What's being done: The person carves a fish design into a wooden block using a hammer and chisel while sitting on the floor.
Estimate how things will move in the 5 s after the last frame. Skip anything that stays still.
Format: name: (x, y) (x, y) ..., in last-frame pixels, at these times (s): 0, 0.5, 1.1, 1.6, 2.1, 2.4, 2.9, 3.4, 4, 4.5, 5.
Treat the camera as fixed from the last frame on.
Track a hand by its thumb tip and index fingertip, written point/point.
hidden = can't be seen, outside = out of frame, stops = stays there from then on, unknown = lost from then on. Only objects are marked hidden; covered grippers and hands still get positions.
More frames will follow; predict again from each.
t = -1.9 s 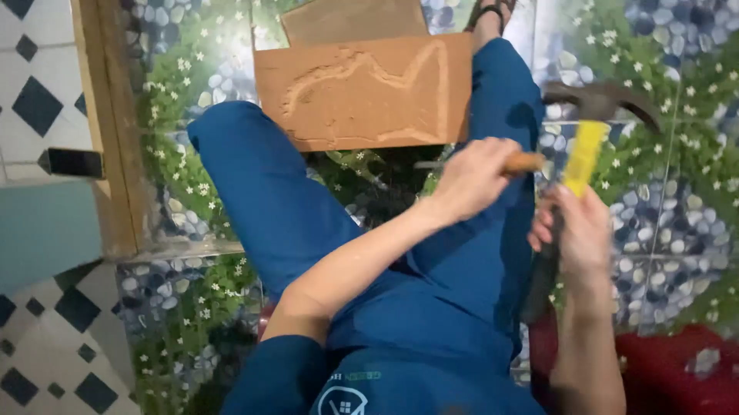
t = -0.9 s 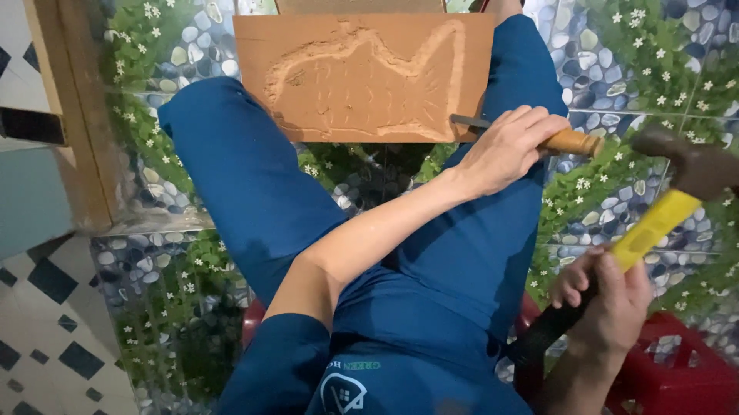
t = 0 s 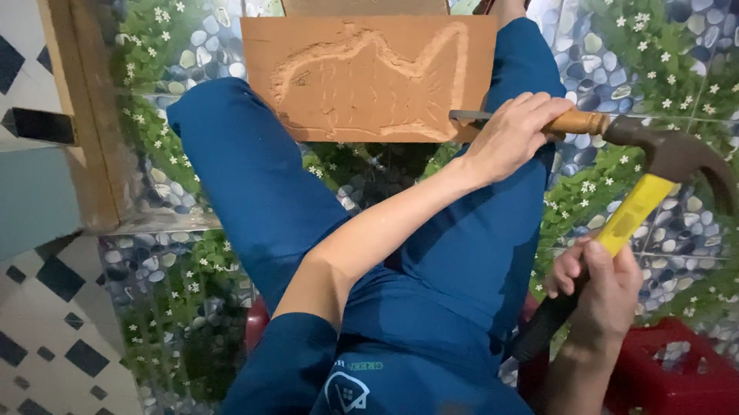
claw hammer with yellow and black handle: (618, 233) (621, 227) (628, 217) (643, 223) (641, 217) (629, 212) (631, 212) (646, 215) (637, 211) (623, 210) (633, 210)
chisel with wooden handle: (529, 120) (538, 115) (533, 115) (532, 118) (533, 118) (529, 113) (531, 109) (538, 107) (532, 103) stops
left hand: (548, 138)/(571, 111) (567, 128)/(583, 109) (561, 128)/(576, 100) (546, 135)/(576, 111) (546, 133)/(574, 113) (553, 129)/(574, 107) (551, 122)/(576, 103) (545, 117)/(581, 107) (559, 116)/(579, 94) (547, 113)/(576, 95) (558, 115)/(579, 91)
right hand: (589, 242)/(581, 246) (593, 233)/(582, 239) (597, 225)/(596, 234) (616, 222)/(610, 236) (602, 220)/(604, 230) (602, 219)/(594, 226) (603, 218)/(595, 227) (615, 217)/(609, 227) (605, 219)/(599, 225) (596, 219)/(593, 228) (604, 217)/(600, 226)

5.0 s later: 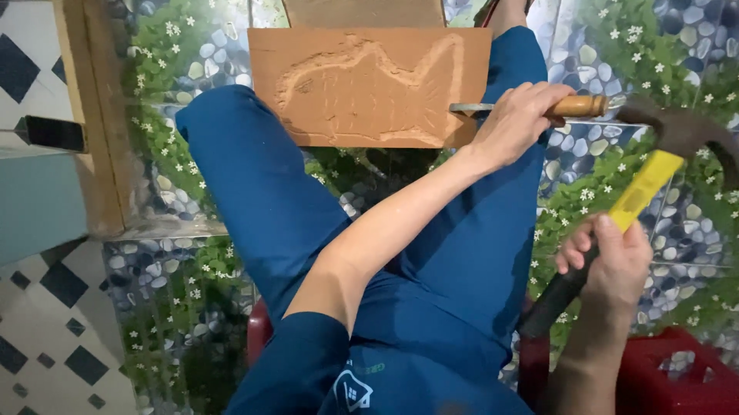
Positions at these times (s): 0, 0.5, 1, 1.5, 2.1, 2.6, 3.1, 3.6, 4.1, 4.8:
claw hammer with yellow and black handle: (628, 209) (633, 213) (609, 213) (617, 211) (634, 218) (616, 204) (619, 202) (635, 202) (629, 202) (629, 198)
chisel with wooden handle: (529, 107) (528, 107) (525, 104) (528, 107) (544, 103) (531, 100) (529, 96) (531, 95) (537, 93) (536, 90)
left hand: (555, 120)/(574, 97) (544, 124)/(572, 95) (537, 118)/(570, 89) (545, 122)/(573, 93) (546, 110)/(590, 96) (537, 112)/(575, 91) (539, 109)/(573, 84) (543, 106)/(575, 87) (546, 102)/(583, 81) (546, 102)/(582, 80)
right hand: (600, 216)/(597, 225) (601, 219)/(596, 228) (585, 221)/(579, 230) (589, 218)/(587, 225) (604, 226)/(597, 233) (588, 211)/(585, 222) (594, 209)/(586, 219) (603, 206)/(601, 215) (602, 204)/(594, 215) (603, 202)/(597, 211)

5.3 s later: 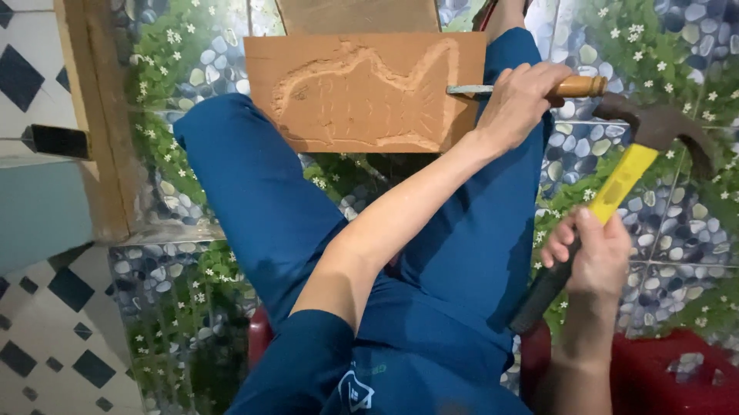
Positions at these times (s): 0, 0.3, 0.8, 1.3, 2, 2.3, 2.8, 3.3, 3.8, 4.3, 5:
claw hammer with yellow and black handle: (607, 199) (610, 199) (617, 198) (619, 191) (614, 185) (625, 186) (609, 184) (635, 180) (606, 175) (620, 173) (580, 171)
chisel with wooden handle: (527, 88) (531, 87) (531, 83) (529, 81) (527, 75) (538, 69) (532, 64) (533, 63) (529, 60) (534, 56) (538, 55)
left hand: (539, 98)/(572, 77) (538, 97)/(575, 74) (537, 94)/(576, 66) (536, 90)/(572, 66) (534, 81)/(574, 60) (551, 77)/(587, 55) (546, 70)/(580, 46) (539, 70)/(582, 49) (541, 64)/(577, 44) (548, 61)/(582, 41) (552, 57)/(586, 38)
right hand: (580, 207)/(578, 218) (584, 205)/(579, 216) (591, 203)/(585, 212) (594, 196)/(586, 204) (587, 190)/(581, 200) (594, 193)/(593, 203) (581, 191)/(578, 202) (603, 185)/(596, 196) (578, 181)/(575, 192) (593, 177)/(585, 185) (555, 182)/(554, 196)

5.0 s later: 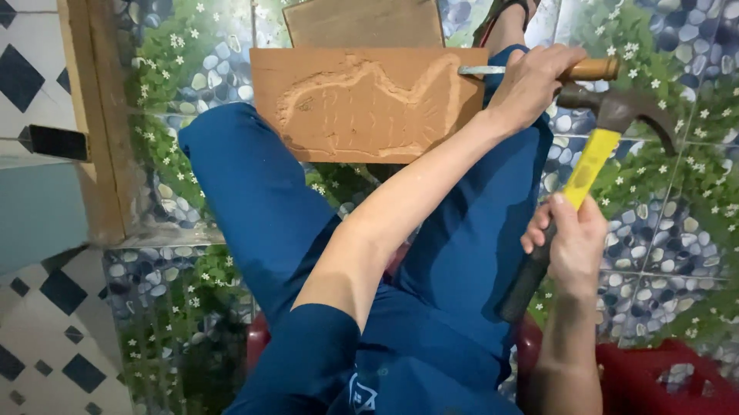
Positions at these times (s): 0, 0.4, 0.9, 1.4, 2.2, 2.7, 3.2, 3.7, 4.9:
claw hammer with yellow and black handle: (580, 184) (613, 180) (634, 178) (635, 179) (633, 178) (612, 178) (615, 190) (604, 191) (583, 193)
chisel with wooden handle: (538, 69) (531, 71) (530, 67) (531, 68) (537, 61) (535, 64) (529, 81) (418, 62) (416, 72)
left hand: (552, 71)/(585, 54) (546, 75)/(578, 62) (542, 74)/(578, 55) (549, 72)/(576, 59) (560, 68)/(590, 46) (555, 73)/(582, 51) (536, 91)/(570, 83) (461, 67)/(441, 50) (442, 75)/(438, 53)
right hand: (555, 194)/(554, 207) (585, 184)/(581, 195) (606, 179)/(602, 189) (611, 179)/(604, 189) (607, 176)/(602, 187) (588, 178)/(581, 187) (591, 193)/(584, 203) (582, 193)/(575, 203) (563, 194)/(560, 206)

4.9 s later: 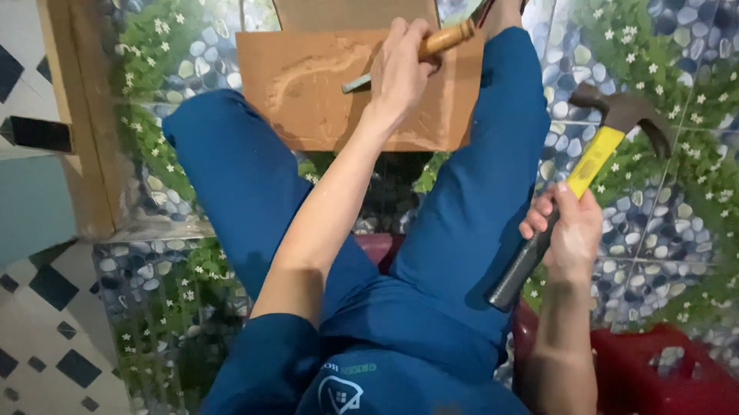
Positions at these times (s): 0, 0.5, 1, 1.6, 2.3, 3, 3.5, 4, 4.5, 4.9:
claw hammer with yellow and black handle: (578, 181) (586, 222) (572, 219) (571, 216) (556, 215) (508, 226) (509, 233) (511, 239) stops
chisel with wooden handle: (409, 58) (414, 179) (412, 184) (420, 189) (413, 197) (406, 201) (385, 201) (340, 164) (352, 162) (352, 163)
left hand: (435, 60)/(431, 37) (423, 170)/(441, 136) (432, 193)/(440, 145) (440, 198)/(449, 165) (429, 202)/(435, 151) (422, 213)/(431, 188) (402, 206)/(404, 187) (340, 140)/(341, 147) (353, 139)/(351, 143) (360, 139)/(355, 145)
right hand: (558, 182)/(555, 194) (566, 224)/(560, 234) (554, 220)/(547, 224) (553, 221)/(547, 224) (541, 220)/(533, 224) (495, 225)/(491, 228) (495, 230)/(495, 227) (495, 235)/(494, 237) stops

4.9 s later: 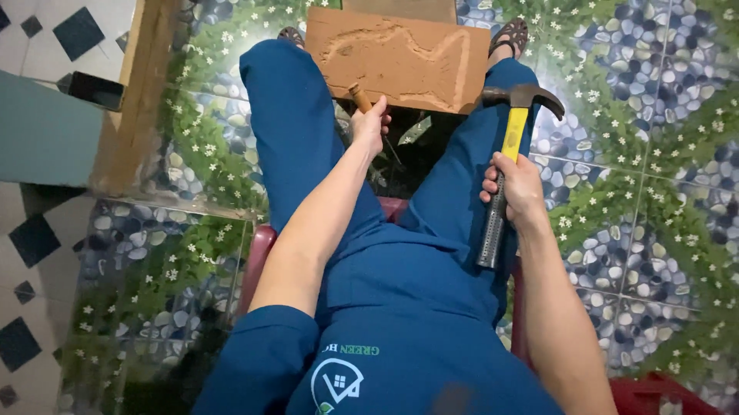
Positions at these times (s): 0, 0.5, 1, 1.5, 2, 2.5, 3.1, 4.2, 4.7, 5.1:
claw hammer with yellow and black handle: (509, 158) (507, 156) (505, 155) (521, 152) (516, 143) (503, 129) stops
chisel with wooden handle: (373, 120) (399, 130) (406, 132) (402, 127) (381, 110) (377, 105) (384, 106) (404, 82) stops
left hand: (384, 96)/(378, 105) (422, 122)/(416, 92) (424, 131)/(422, 97) (423, 123)/(406, 83) (399, 104)/(375, 64) (394, 104)/(366, 62) (405, 105)/(386, 62) (439, 82)/(435, 37) (441, 87)/(428, 46) (442, 90)/(429, 46)
right hand: (495, 153)/(493, 159) (492, 152)/(490, 157) (492, 151)/(491, 156) (503, 154)/(502, 161) (501, 151)/(498, 155) (490, 141)/(486, 143) (490, 140)/(485, 143) (483, 129)/(482, 138) stops

